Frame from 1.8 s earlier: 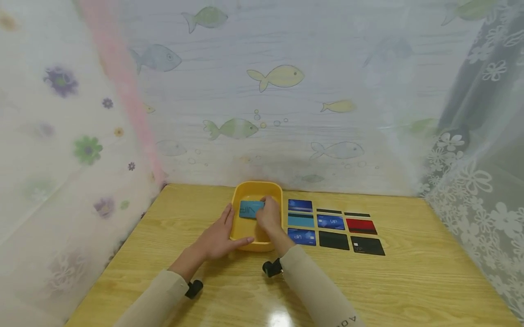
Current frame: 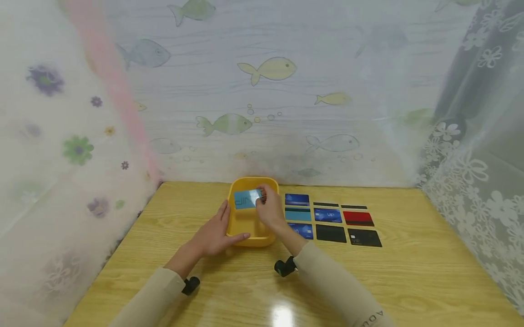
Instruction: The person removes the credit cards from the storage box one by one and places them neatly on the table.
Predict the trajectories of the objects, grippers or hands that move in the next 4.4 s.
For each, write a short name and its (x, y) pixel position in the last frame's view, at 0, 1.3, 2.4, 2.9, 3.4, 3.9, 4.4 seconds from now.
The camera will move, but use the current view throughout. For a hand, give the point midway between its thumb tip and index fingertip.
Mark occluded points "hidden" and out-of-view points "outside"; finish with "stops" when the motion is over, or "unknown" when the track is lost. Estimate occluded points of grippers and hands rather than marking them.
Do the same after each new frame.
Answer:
light blue VIP card: (248, 199) (265, 203) (291, 209) (302, 216) (302, 242) (301, 250) (300, 251)
right hand: (254, 193) (272, 198) (296, 206) (307, 213) (307, 238) (303, 247) (302, 248)

